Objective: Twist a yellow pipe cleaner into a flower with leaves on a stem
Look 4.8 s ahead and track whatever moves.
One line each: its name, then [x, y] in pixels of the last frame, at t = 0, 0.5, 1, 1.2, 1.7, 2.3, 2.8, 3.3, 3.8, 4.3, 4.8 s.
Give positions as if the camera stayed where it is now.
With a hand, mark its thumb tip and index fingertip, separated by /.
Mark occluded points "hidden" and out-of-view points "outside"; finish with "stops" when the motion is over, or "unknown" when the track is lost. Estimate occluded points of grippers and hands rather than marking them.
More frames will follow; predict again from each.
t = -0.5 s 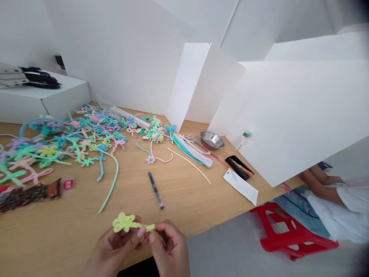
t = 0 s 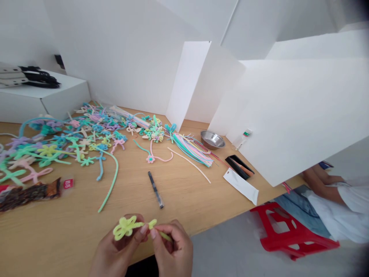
yellow pipe cleaner flower: [135, 225] [138, 229] [135, 227] [134, 223] [139, 224] [143, 241] [144, 232] [144, 245] [143, 239] [142, 224] [139, 226]
left hand: [150, 225]/[143, 224] [149, 228]/[144, 230] [148, 228]/[144, 231] [147, 222]/[141, 220] [151, 224]/[147, 226] [155, 251]/[150, 254] [153, 237]/[148, 242] [153, 257]/[149, 268] [150, 258]/[144, 259] [147, 230]/[145, 233] [148, 234]/[144, 238]
right hand: [154, 228]/[151, 235] [152, 234]/[146, 236] [148, 225]/[147, 228] [148, 226]/[143, 230] [155, 230]/[152, 229] [154, 238]/[150, 245] [154, 231]/[153, 233] [152, 253]/[144, 242] [140, 249]/[138, 241] [144, 249]/[142, 245] [153, 246]/[144, 248]

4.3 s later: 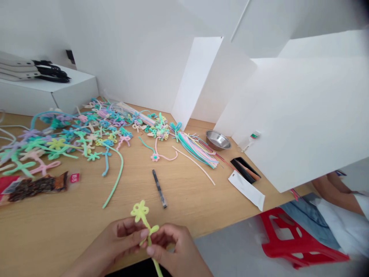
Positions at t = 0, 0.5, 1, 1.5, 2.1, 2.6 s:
yellow pipe cleaner flower: [146, 225] [143, 225] [144, 218] [144, 218] [147, 217] [142, 220]
left hand: [151, 231]/[149, 234] [152, 235]/[147, 238] [151, 227]/[148, 234] [152, 225]/[150, 231] [153, 226]/[151, 226] [152, 229]/[150, 230]
right hand: [148, 251]/[145, 246] [156, 248]/[148, 249] [156, 241]/[148, 243] [155, 240]/[150, 237] stops

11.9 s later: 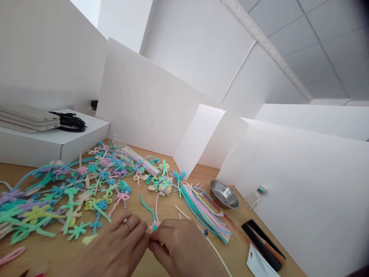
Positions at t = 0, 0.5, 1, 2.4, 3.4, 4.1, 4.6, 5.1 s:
yellow pipe cleaner flower: [92, 239] [136, 219] [137, 214] [129, 215] [137, 227] [135, 227] [155, 214] [145, 217]
black pen: [182, 232] [155, 240] [160, 230] [163, 260] [162, 267] stops
left hand: [138, 239]/[147, 241] [135, 233]/[153, 227] unknown
right hand: [149, 246]/[150, 248] [154, 243]/[149, 243] [162, 232]/[155, 234] [154, 256]/[149, 255] [157, 242]/[160, 234] [155, 250]/[160, 243] [164, 240]/[165, 240] [163, 240]/[159, 243]

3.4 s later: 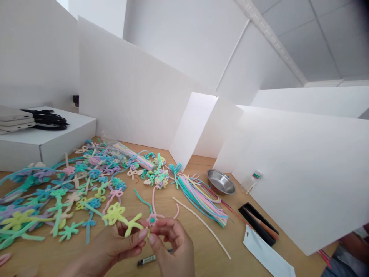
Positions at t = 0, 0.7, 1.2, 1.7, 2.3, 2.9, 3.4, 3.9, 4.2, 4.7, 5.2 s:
yellow pipe cleaner flower: [127, 222] [124, 223] [147, 208] [135, 212] [138, 221] [147, 217] [150, 215] [157, 220] [161, 213] [155, 214] [149, 217]
left hand: [152, 227]/[148, 228] [150, 232]/[147, 239] [151, 223]/[147, 231] [152, 227]/[151, 228] [157, 241]/[149, 247] [157, 246]/[150, 249] [158, 246]/[155, 246] [160, 253]/[161, 246] [156, 244]/[160, 232] [155, 242]/[157, 233] [157, 246]/[155, 244]
right hand: [149, 235]/[153, 226] [147, 243]/[153, 235] [157, 232]/[158, 232] [156, 232]/[152, 235] [153, 239]/[150, 240] [153, 240]/[150, 243] [154, 239]/[151, 242] [154, 240]/[150, 244] [158, 240]/[153, 241] [160, 244]/[155, 240] [160, 243]/[155, 243]

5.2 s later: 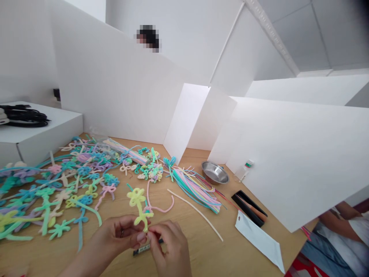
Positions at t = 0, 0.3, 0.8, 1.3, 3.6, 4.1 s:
yellow pipe cleaner flower: [140, 210] [153, 220] [143, 211] [148, 214] outside outside
right hand: [152, 233]/[147, 234] [153, 234]/[148, 234] [151, 231]/[146, 230] [143, 231]/[145, 233] outside outside

